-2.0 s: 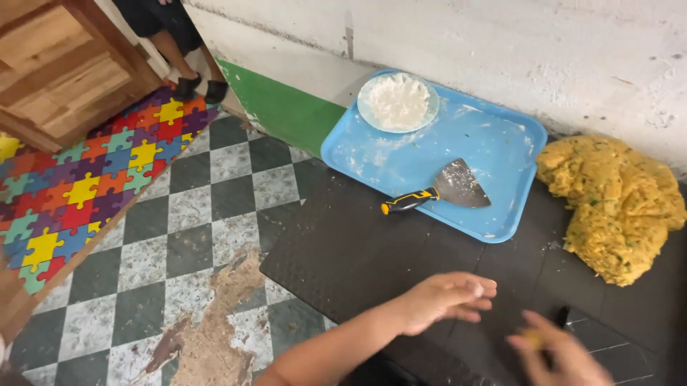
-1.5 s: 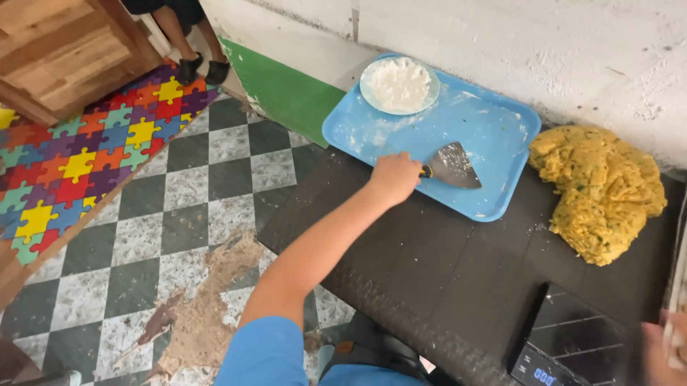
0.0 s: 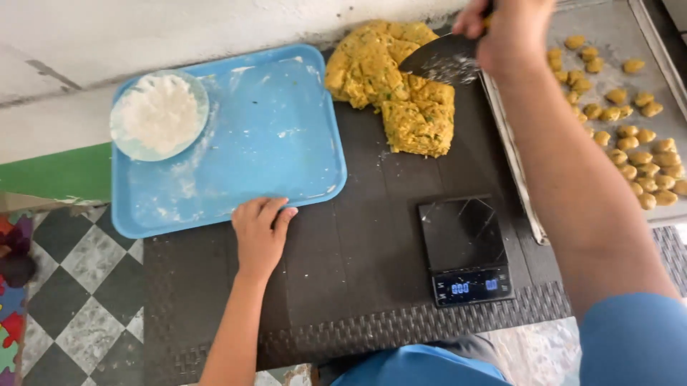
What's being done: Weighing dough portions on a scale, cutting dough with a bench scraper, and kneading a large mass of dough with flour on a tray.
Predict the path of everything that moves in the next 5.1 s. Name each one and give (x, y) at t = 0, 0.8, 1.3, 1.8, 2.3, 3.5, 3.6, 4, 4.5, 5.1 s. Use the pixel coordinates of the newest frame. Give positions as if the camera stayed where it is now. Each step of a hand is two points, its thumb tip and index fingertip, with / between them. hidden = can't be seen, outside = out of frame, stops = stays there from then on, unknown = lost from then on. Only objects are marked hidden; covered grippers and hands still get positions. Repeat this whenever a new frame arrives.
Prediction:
metal scraper with black and yellow handle: hidden (437, 28) (421, 162) (499, 84) (488, 70) (485, 78) (445, 68) outside (388, 27) (405, 68)
blue plastic tray: (229, 140) (229, 140) (229, 140) (229, 140) (229, 140) (229, 140) (229, 140) (229, 140) (227, 138) (230, 239)
pale plate of flour: (159, 115) (159, 115) (159, 115) (159, 115) (159, 115) (159, 115) (159, 115) (159, 115) (159, 115) (148, 222)
fist-sized portion of yellow herb dough: (419, 125) (419, 125) (419, 125) (419, 125) (419, 125) (382, 117) (343, 117) (293, 136) (293, 136) (302, 217)
left hand: (291, 209)/(286, 202) (305, 203)/(290, 192) (309, 205)/(290, 194) (306, 204)/(289, 193) (306, 203)/(289, 192) (389, 149)/(378, 91) (354, 142)/(331, 88) (299, 181)/(262, 128) (275, 214)/(265, 204) (310, 300)/(297, 290)

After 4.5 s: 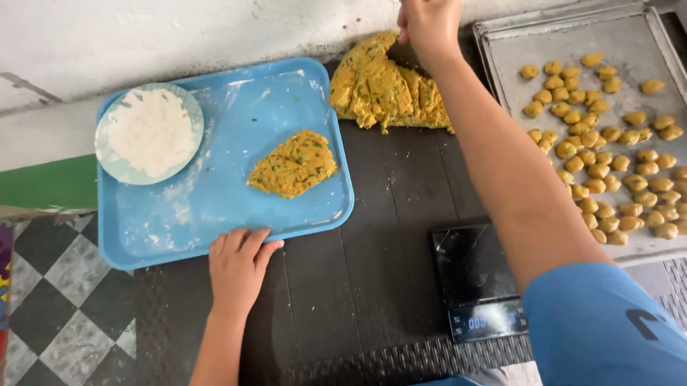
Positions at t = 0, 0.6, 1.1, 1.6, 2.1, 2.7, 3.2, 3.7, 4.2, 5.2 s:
metal scraper with black and yellow handle: (406, 51) (428, 100) hidden hidden hidden hidden hidden hidden hidden hidden
blue plastic tray: (224, 163) (232, 270) (249, 287) (252, 279) (260, 288) (293, 286) stops
pale plate of flour: (149, 134) (140, 260) (161, 281) (162, 279) (174, 293) (203, 282) (200, 277) stops
fist-sized portion of yellow herb dough: (293, 164) (310, 250) (333, 280) (332, 283) (349, 280) (345, 275) stops
black digital scale: (483, 281) (483, 281) (479, 252) (465, 190) stops
left hand: (280, 246)/(268, 235) (321, 342)/(306, 330) (344, 375)/(327, 368) (345, 379)/(326, 377) (389, 304)/(376, 275) (376, 320)/(378, 273) (236, 291)/(199, 255) (213, 290)/(212, 282) (335, 283)/(332, 286) (331, 317)/(314, 276)
right hand: outside/(404, 28) (445, 221)/(448, 175) (487, 322)/(499, 260) (417, 325)/(416, 307) (390, 384)/(384, 375) (410, 371)/(404, 368) (410, 363)/(403, 364) (410, 367)/(403, 363) (410, 372)/(404, 363) (374, 309)/(367, 287)

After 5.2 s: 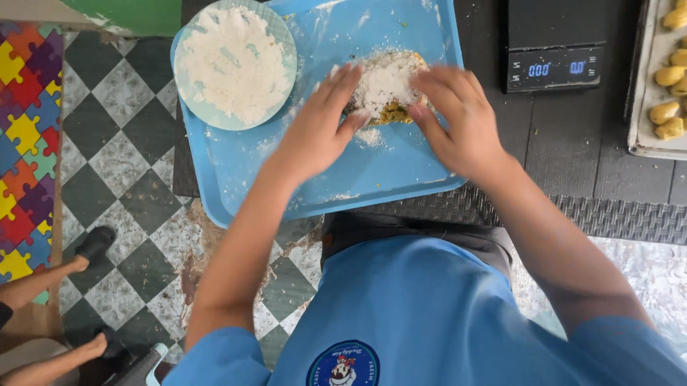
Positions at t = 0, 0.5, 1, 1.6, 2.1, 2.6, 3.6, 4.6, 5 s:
fist-sized portion of yellow herb dough: (386, 89) (383, 89) (380, 90) (370, 92) (376, 78) (376, 92) (381, 89) (375, 110) (382, 111)
left hand: (365, 116)/(359, 66) (435, 81)/(399, 45) (372, 155)/(385, 122) (339, 137)/(326, 84) (352, 143)/(344, 96) (327, 121)/(338, 102) (375, 147)/(384, 106) (261, 87)/(247, 58) (239, 76)/(252, 71)
right hand: (414, 107)/(415, 83) (447, 15)/outside (414, 62)/(408, 43) (336, 71)/(364, 60) (342, 23)/(368, 20) (347, 152)/(350, 103) (379, 174)/(385, 119) (394, 144)/(390, 125) (423, 121)/(419, 103)

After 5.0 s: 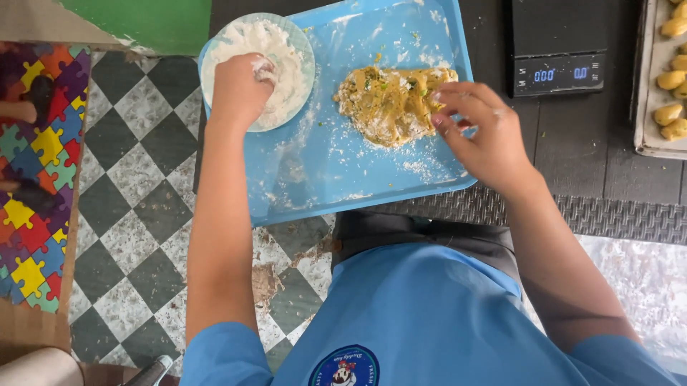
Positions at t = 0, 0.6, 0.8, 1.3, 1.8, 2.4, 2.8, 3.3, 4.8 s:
fist-sized portion of yellow herb dough: (393, 105) (393, 105) (393, 105) (400, 106) (393, 95) (399, 108) (394, 97) (392, 96) (390, 119)
left hand: (262, 80)/(275, 76) (401, 59)/(414, 67) (403, 67)/(410, 59) (366, 78)/(366, 61) (316, 60)/(347, 27) (373, 47)/(378, 35) (378, 40)/(372, 42) (378, 7)/(372, 23) (370, 164)/(338, 93)
right hand: (437, 117)/(434, 99) (470, 95)/(466, 82) (446, 84)/(441, 61) (437, 64)/(431, 47) (359, 116)/(368, 62) (392, 60)/(392, 40) (389, 68)/(389, 66) (385, 42)/(389, 48) (433, 103)/(421, 77)

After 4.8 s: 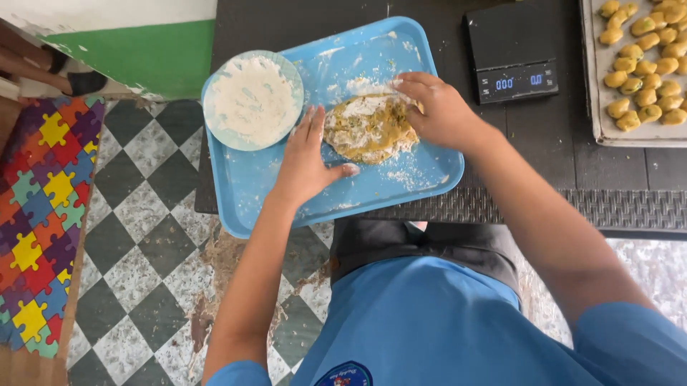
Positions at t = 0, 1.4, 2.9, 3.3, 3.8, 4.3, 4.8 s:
fist-sized portion of yellow herb dough: (370, 128) (387, 128) (371, 122) (377, 129) stops
left hand: (355, 169)/(322, 107) (388, 157)/(386, 134) (274, 68)/(268, 41) (287, 106)/(280, 88) (259, 89)/(263, 92) (384, 110)/(383, 113) (394, 86)/(401, 88)
right hand: (408, 111)/(394, 89) (422, 134)/(423, 114) (372, 152)/(372, 132) (396, 162)/(398, 156) (427, 148)/(421, 138) (437, 144)/(439, 130) (433, 145)/(433, 135)

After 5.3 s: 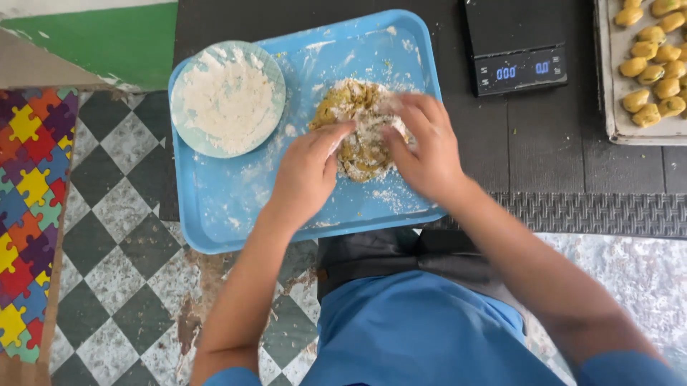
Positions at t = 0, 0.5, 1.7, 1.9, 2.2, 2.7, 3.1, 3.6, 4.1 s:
left hand: (331, 144)/(352, 122) (354, 177)/(345, 143) (321, 158)/(311, 124) (333, 160)/(318, 119) (344, 162)/(332, 121) (326, 158)/(324, 131) (348, 165)/(342, 131) (359, 167)/(331, 111) (361, 174)/(335, 102)
right hand: (384, 124)/(387, 107) (310, 112)/(328, 96) (362, 163)/(365, 145) (365, 144)/(365, 132) (354, 126)/(358, 121) (361, 156)/(340, 110) (347, 167)/(341, 128) (366, 109)/(362, 95) (371, 93)/(367, 76)

